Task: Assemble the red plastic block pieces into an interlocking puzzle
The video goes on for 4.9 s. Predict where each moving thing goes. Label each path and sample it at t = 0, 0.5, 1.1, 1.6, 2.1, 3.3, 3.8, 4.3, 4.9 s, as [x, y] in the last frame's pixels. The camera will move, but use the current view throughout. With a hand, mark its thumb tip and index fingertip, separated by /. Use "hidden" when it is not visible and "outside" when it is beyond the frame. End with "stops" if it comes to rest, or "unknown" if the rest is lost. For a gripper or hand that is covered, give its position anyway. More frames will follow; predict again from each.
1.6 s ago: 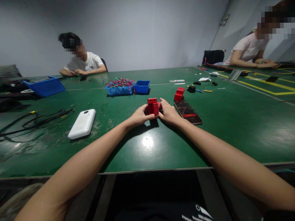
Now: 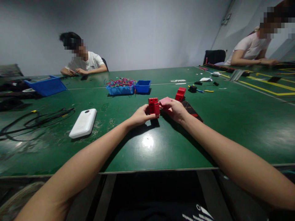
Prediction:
right hand: [163, 105]/[165, 100] [163, 108]/[163, 101] [169, 104]/[167, 99] [169, 96]/[166, 97] [161, 104]/[165, 98] [161, 108]/[160, 100] [162, 110]/[158, 101] [158, 103]/[160, 105] [165, 110]/[159, 99]

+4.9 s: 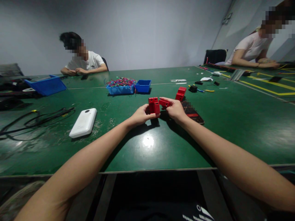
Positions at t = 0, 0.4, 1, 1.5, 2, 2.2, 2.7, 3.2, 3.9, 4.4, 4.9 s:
partly assembled red block puzzle: [154, 106] [153, 106] [153, 106] [153, 106] [153, 106] [153, 106] [154, 106] [154, 106] [149, 103] stops
flat red plastic block piece: [165, 103] [164, 104] [164, 103] [165, 103] [163, 102] [163, 102] [165, 100] [164, 100] [161, 100] stops
left hand: [160, 116]/[156, 108] [159, 116]/[156, 108] [159, 116]/[156, 108] [160, 116]/[157, 108] [160, 116]/[156, 108] [160, 116]/[157, 108] [160, 116]/[157, 109] [160, 116]/[156, 108] [157, 109]/[152, 106] [154, 105]/[150, 105] [155, 107]/[150, 106]
right hand: [165, 110]/[159, 99] [164, 109]/[162, 101] [165, 102]/[162, 103] [174, 94]/[160, 102] [163, 95]/[161, 101] [165, 92]/[161, 101] [159, 99]/[162, 95] [158, 100]/[164, 97] [159, 102]/[162, 93] [161, 98]/[157, 95] [159, 101]/[159, 95]

